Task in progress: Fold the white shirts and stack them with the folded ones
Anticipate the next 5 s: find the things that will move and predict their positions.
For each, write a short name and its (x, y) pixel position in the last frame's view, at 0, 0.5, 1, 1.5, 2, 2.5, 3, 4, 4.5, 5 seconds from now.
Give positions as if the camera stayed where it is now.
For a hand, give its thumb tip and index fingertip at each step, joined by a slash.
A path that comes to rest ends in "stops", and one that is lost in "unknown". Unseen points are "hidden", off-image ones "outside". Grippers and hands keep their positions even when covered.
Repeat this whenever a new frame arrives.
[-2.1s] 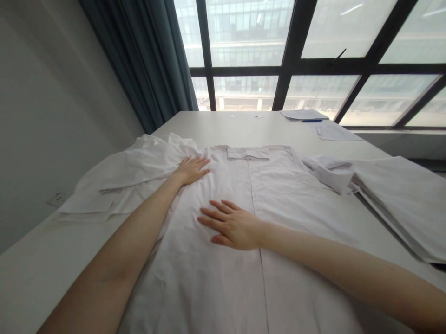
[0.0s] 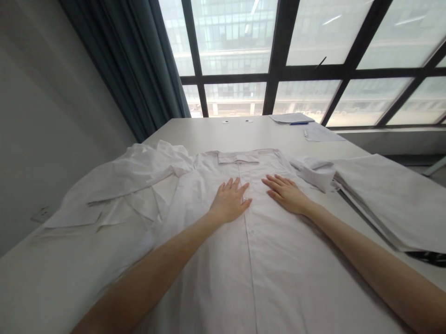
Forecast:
left hand: (250, 198)/(247, 183) (249, 199)/(248, 186) (249, 198)/(248, 186) (248, 198)/(248, 186) (243, 174)/(242, 165) (246, 164)/(245, 159) (249, 170)/(251, 164) (256, 184)/(257, 174) (239, 167)/(247, 167) (245, 183)/(248, 175)
right hand: (268, 191)/(263, 181) (317, 174)/(317, 168) (399, 155)/(408, 150) (390, 151)/(402, 137) (274, 187)/(268, 181) (267, 197)/(260, 186) (278, 187)/(277, 177) unknown

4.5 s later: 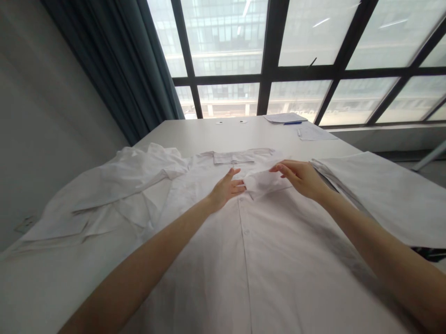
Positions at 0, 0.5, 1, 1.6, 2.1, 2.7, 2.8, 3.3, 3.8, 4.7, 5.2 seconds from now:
left hand: (233, 168)/(242, 168) (240, 185)/(243, 176) (223, 183)/(225, 173) (201, 174)/(201, 169) (215, 183)/(219, 174) (169, 157)/(181, 158) (163, 155)/(174, 157) (180, 160)/(181, 155) (172, 215)/(179, 216) (182, 257)/(182, 271) (188, 228)/(192, 223)
right hand: (279, 164)/(273, 172) (292, 172)/(287, 163) (285, 180)/(279, 173) (285, 179)/(281, 179) (274, 187)/(272, 187) (276, 186)/(273, 188) (276, 187)/(273, 188) (283, 181)/(277, 181) (290, 177)/(285, 175) (295, 178)/(288, 179) (291, 175)/(289, 172)

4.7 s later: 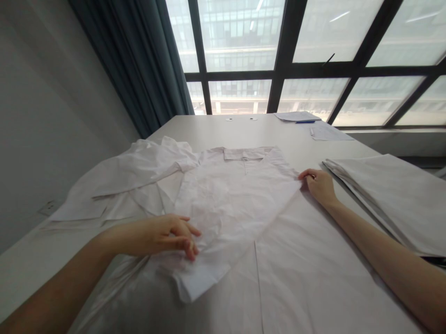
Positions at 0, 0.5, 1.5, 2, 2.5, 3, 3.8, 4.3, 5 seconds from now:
left hand: (196, 246)/(195, 260) (199, 220)/(203, 215) unknown
right hand: (307, 177)/(299, 178) (303, 175)/(300, 171) (292, 182)/(283, 180) (289, 183)/(282, 182) (287, 183)/(281, 183) (288, 183)/(281, 183) (281, 190)/(272, 186) (282, 190)/(272, 186) (257, 192)/(249, 182)

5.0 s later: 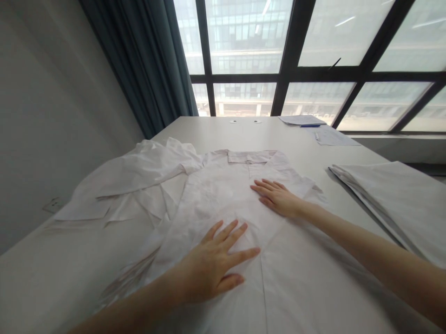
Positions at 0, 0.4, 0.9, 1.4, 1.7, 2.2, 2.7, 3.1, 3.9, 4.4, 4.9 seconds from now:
left hand: (238, 277)/(259, 251) (237, 279)/(259, 253) (233, 258)/(250, 237) (236, 265)/(254, 241) (239, 263)/(254, 241) (206, 221)/(214, 211) (209, 220)/(213, 215) (215, 219)/(213, 223) (210, 232)/(228, 227) (209, 229)/(220, 226) (241, 290)/(259, 253)
right hand: (261, 197)/(253, 186) (277, 171)/(277, 163) (275, 166)/(271, 161) (280, 160)/(285, 156) (296, 162)/(296, 160) (295, 172)/(297, 173) (298, 169)/(300, 172) (300, 169)/(300, 171) (301, 170)/(300, 171) (299, 170)/(302, 173) (270, 186)/(261, 180)

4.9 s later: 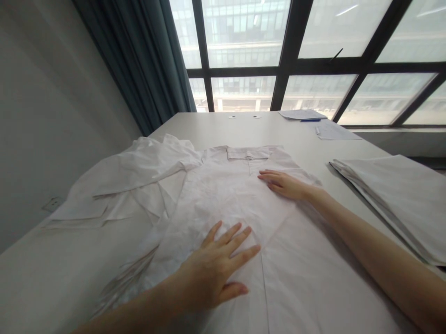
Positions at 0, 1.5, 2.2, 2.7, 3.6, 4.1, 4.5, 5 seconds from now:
left hand: (241, 287)/(259, 250) (249, 300)/(260, 252) unknown
right hand: (270, 182)/(260, 176) (283, 146)/(282, 145) (275, 160)/(277, 153) (278, 153)/(283, 144) (285, 171)/(284, 161) (273, 196)/(266, 183) (288, 186)/(286, 177) (280, 194)/(270, 182)

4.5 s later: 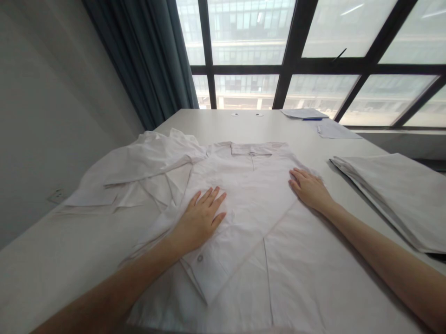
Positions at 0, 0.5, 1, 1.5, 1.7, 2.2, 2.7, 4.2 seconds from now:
left hand: (222, 212)/(226, 195) (241, 244)/(249, 223) (236, 256)/(241, 252) (237, 257)/(242, 256) (218, 227)/(221, 224) (193, 230)/(201, 234) (243, 246)/(252, 229) (236, 270)/(253, 245)
right hand: (290, 180)/(288, 172) (282, 187)/(273, 176) (275, 193)/(266, 189) (278, 191)/(268, 187) (275, 195)/(266, 187) (292, 183)/(282, 175) (294, 182)/(283, 174) (279, 188)/(271, 179)

